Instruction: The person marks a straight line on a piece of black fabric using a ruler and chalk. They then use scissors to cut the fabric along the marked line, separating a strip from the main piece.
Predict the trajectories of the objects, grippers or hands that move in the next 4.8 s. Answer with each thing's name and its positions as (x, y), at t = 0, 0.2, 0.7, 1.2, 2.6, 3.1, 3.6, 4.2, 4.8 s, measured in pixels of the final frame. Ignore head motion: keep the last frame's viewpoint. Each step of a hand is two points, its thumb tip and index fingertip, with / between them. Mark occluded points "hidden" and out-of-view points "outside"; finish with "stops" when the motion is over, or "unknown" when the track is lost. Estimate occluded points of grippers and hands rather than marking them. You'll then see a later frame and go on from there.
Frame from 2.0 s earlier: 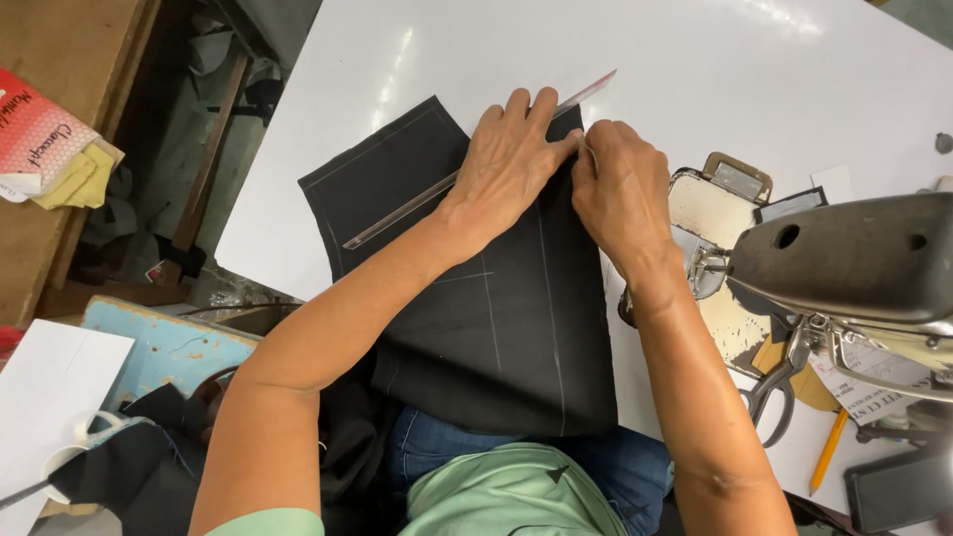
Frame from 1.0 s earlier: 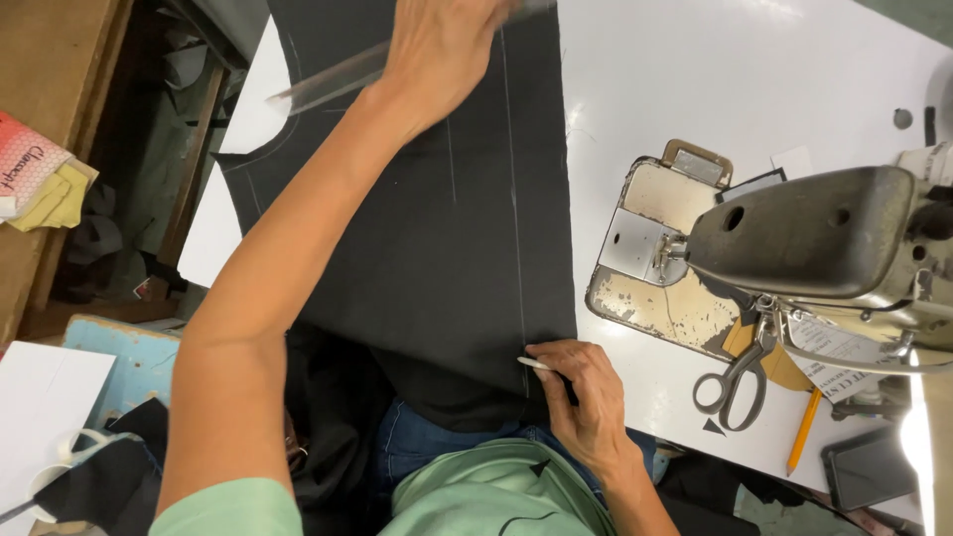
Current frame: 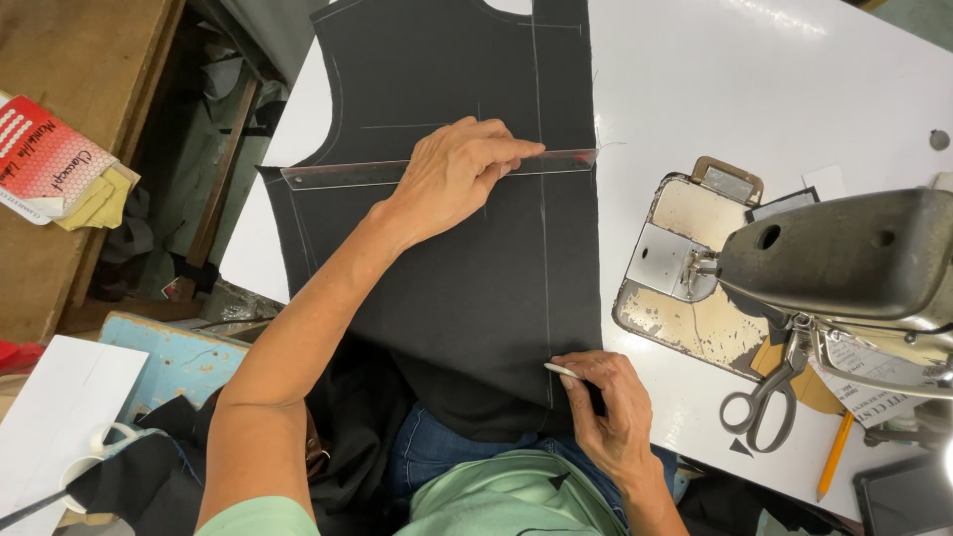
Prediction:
clear plastic ruler: (438, 170) (438, 170) (438, 169) (438, 170) (434, 169) (432, 168) (432, 170) (433, 170) (488, 160)
white tailor's chalk: (561, 369) (561, 370) (561, 369) (566, 367) (617, 177) (609, 179) (605, 180) (604, 178) (600, 174)
left hand: (503, 156)/(541, 148) (503, 158)/(542, 148) (503, 159)/(542, 149) (496, 159)/(541, 151) (498, 161)/(535, 158) (498, 162)/(535, 157) (496, 161)/(535, 157) (496, 158)/(541, 150) (562, 138)/(581, 148)
right hand: (565, 376)/(568, 372) (565, 375)/(568, 372) (565, 373)/(567, 369) (574, 371)/(573, 366) (627, 175)/(624, 171) (613, 177)/(615, 165) (609, 178)/(611, 164) (606, 178)/(608, 163) (605, 179)/(611, 195)

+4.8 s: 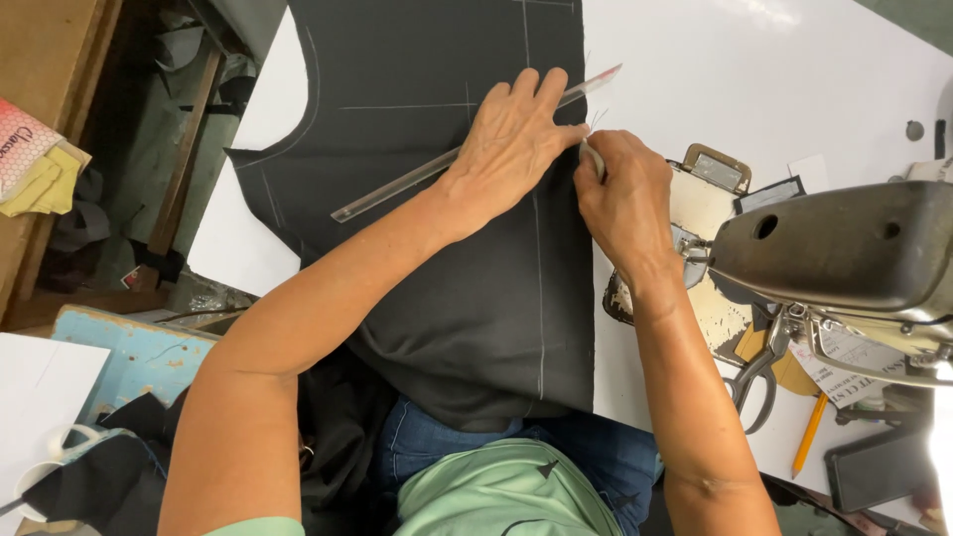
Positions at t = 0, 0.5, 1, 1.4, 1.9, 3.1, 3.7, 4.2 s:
clear plastic ruler: (476, 143) (476, 119) (454, 169) (435, 210) (433, 207) stops
white tailor's chalk: (593, 159) (590, 319) (594, 362) (592, 360) (592, 358) (625, 283) (608, 225) (603, 224)
black fabric piece with chalk lines: (444, 246) (449, 231) (438, 200) (430, 174) stops
left hand: (554, 121)/(572, 132) (543, 95)/(583, 97) unknown
right hand: (598, 164)/(604, 181) (593, 325)/(595, 315) (597, 368)/(598, 359) (593, 360)/(595, 353) (591, 359)/(594, 350) (628, 283)/(630, 272) (610, 227)/(611, 216) (607, 226)/(608, 215)

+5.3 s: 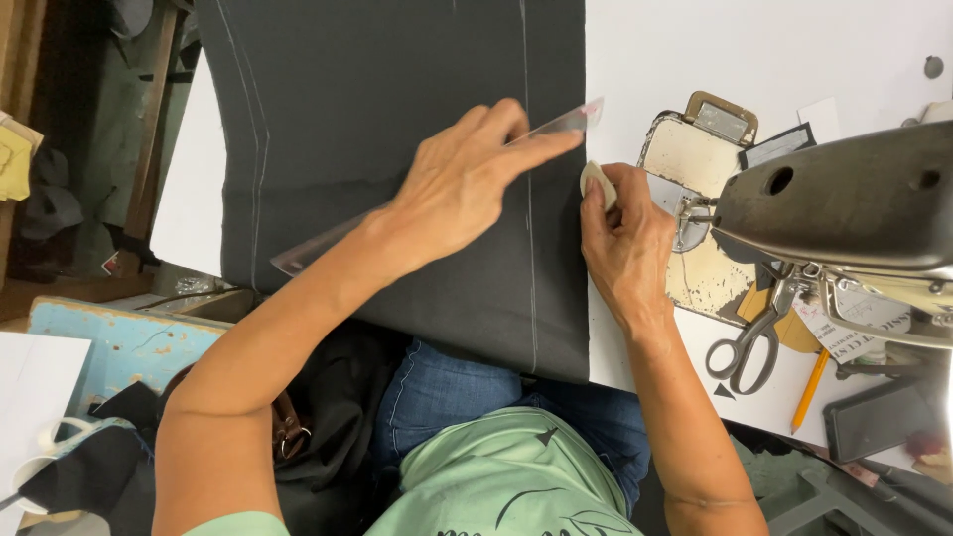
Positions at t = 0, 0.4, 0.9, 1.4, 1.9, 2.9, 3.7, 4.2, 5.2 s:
clear plastic ruler: (439, 188) (469, 175) (489, 99) (475, 123) (449, 286) (448, 260) (433, 282) (425, 286) (480, 292)
white tailor's chalk: (599, 186) (592, 187) (604, 340) (591, 346) (589, 353) (585, 362) (632, 329) (605, 307) (599, 304)
black fabric piece with chalk lines: (405, 144) (405, 144) (435, 150) (461, 173) (467, 207) (460, 225) stops
left hand: (503, 155)/(570, 137) (537, 149)/(559, 152) (570, 73)/(596, 80) (559, 109)/(613, 95) (518, 281)/(559, 265) (519, 261)/(557, 254) (503, 281)/(545, 280) (494, 283)/(541, 280) (575, 263)/(558, 274)
right hand: (596, 187)/(599, 184) (594, 186)/(600, 198) (602, 338)/(625, 332) (588, 348)/(589, 342) (581, 349)/(584, 345) (581, 357)/(583, 355) (635, 326)/(637, 324) (609, 309)/(612, 304) (598, 301)/(600, 311)

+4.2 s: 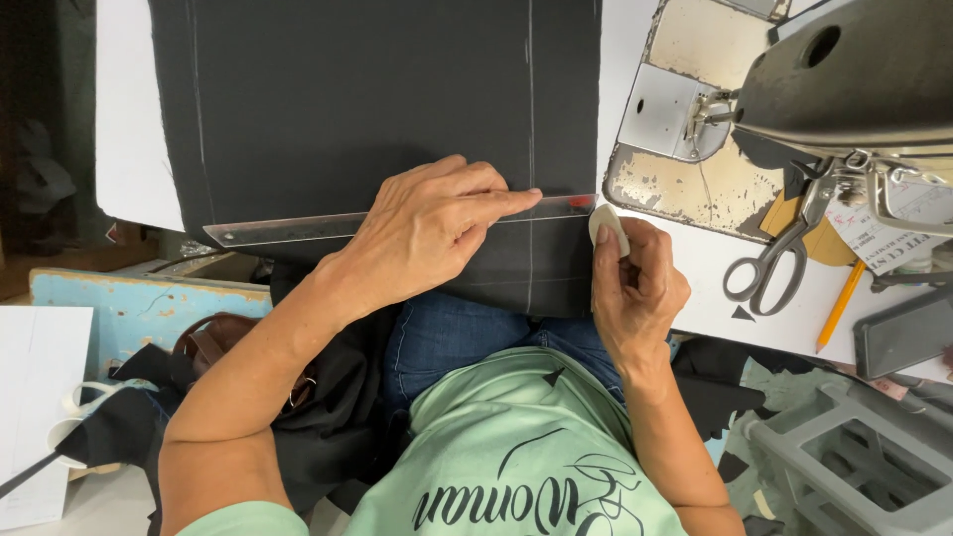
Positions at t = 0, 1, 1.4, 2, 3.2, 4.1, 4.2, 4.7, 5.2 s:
clear plastic ruler: (401, 220) (464, 223) (469, 206) (428, 286) (420, 302) (420, 300) (420, 300) (424, 303) (488, 304)
white tailor's chalk: (608, 229) (600, 227) (652, 261) (667, 272) (659, 292) (608, 302) (608, 302) (607, 301) (608, 310)
left hand: (478, 212)/(531, 204) (569, 180)/(550, 195) (547, 162)/(569, 176) (502, 273)/(535, 255) (502, 293)/(532, 282) (497, 291)/(535, 282) (496, 291)/(535, 283) (498, 286)/(547, 275) (563, 264)/(565, 283)
right hand: (612, 231)/(615, 225) (599, 223)/(602, 234) (646, 258)/(653, 274) (675, 268)/(678, 270) (662, 283)/(664, 280) (611, 297)/(616, 296) (610, 297)/(614, 296) (611, 297)/(612, 299) (601, 304)/(611, 320)

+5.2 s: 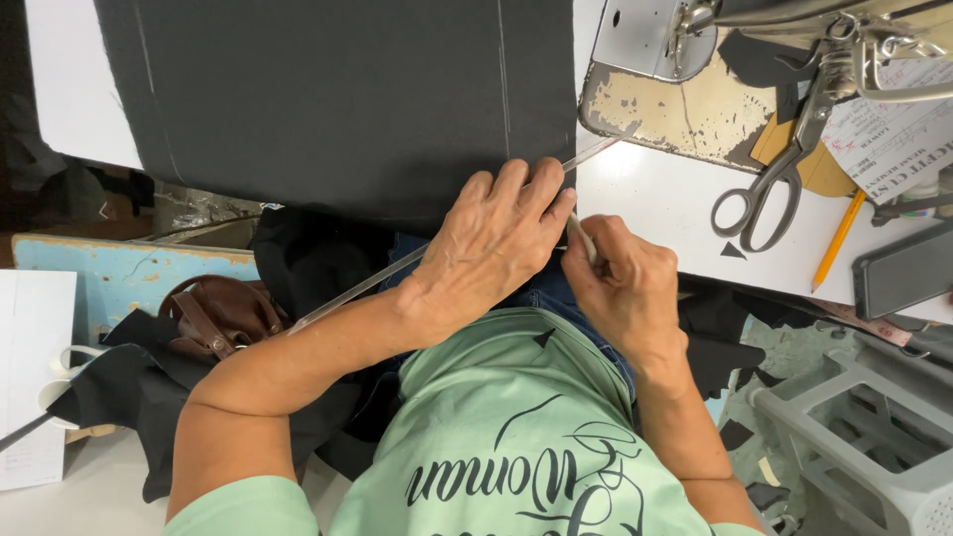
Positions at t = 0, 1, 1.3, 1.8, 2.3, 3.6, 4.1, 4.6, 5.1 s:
clear plastic ruler: (453, 235) (515, 148) (541, 160) stops
white tailor's chalk: (584, 243) (598, 234) (594, 237) (589, 234) (586, 234) (577, 142) (610, 194) (583, 214) (575, 229)
left hand: (530, 189)/(533, 210) (517, 199)/(513, 47) (551, 258)/(549, 116) (562, 259)/(553, 121) (561, 255)/(550, 113) (562, 252)/(546, 115) (561, 254)/(551, 110) stops
right hand: (577, 238)/(586, 253) (601, 234)/(607, 228) (594, 237)/(605, 210) (589, 232)/(597, 207) (589, 232)/(595, 208) (583, 149)/(581, 129) (622, 194)/(609, 167) (586, 215)/(583, 196) (586, 235)/(581, 216)

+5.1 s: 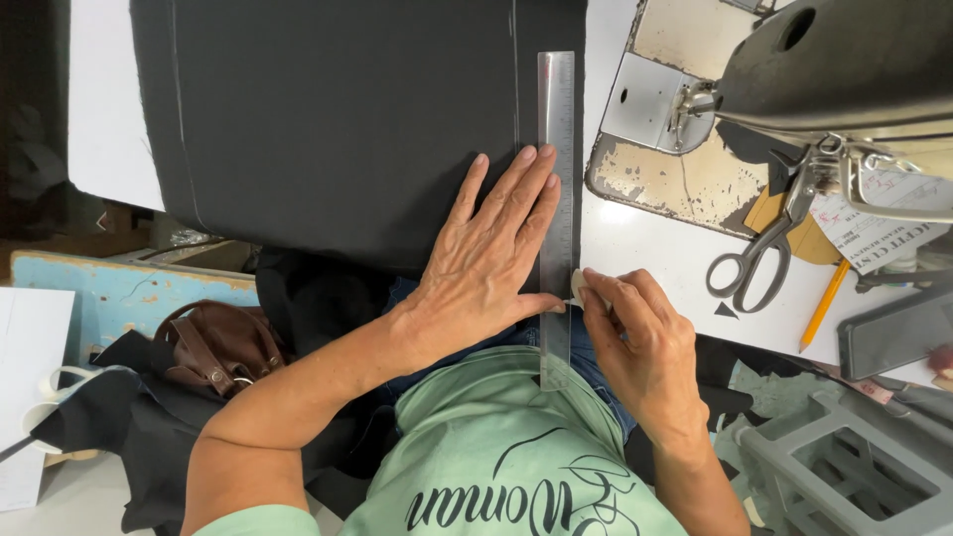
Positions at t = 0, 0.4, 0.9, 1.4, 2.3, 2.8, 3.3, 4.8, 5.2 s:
clear plastic ruler: (555, 220) (556, 216) (556, 220) (548, 145) (556, 104) (550, 106) (546, 121) stops
white tailor's chalk: (579, 287) (580, 285) (581, 192) (580, 196) (579, 194) (578, 211) (605, 220) (573, 213) (574, 214)
left hand: (563, 305)/(560, 175) (564, 306)/(560, 175) (564, 307)/(558, 176) (560, 227)/(548, 81) (561, 180)/(560, 21) (553, 187)/(559, 29) (553, 194)/(553, 41) stops
right hand: (590, 293)/(586, 276) (590, 292)/(584, 275) (593, 193)/(585, 183) (583, 203)/(582, 185) (588, 205)/(580, 189) (588, 220)/(582, 200) (609, 216)/(609, 200) (579, 220)/(576, 205) (580, 221)/(576, 205)

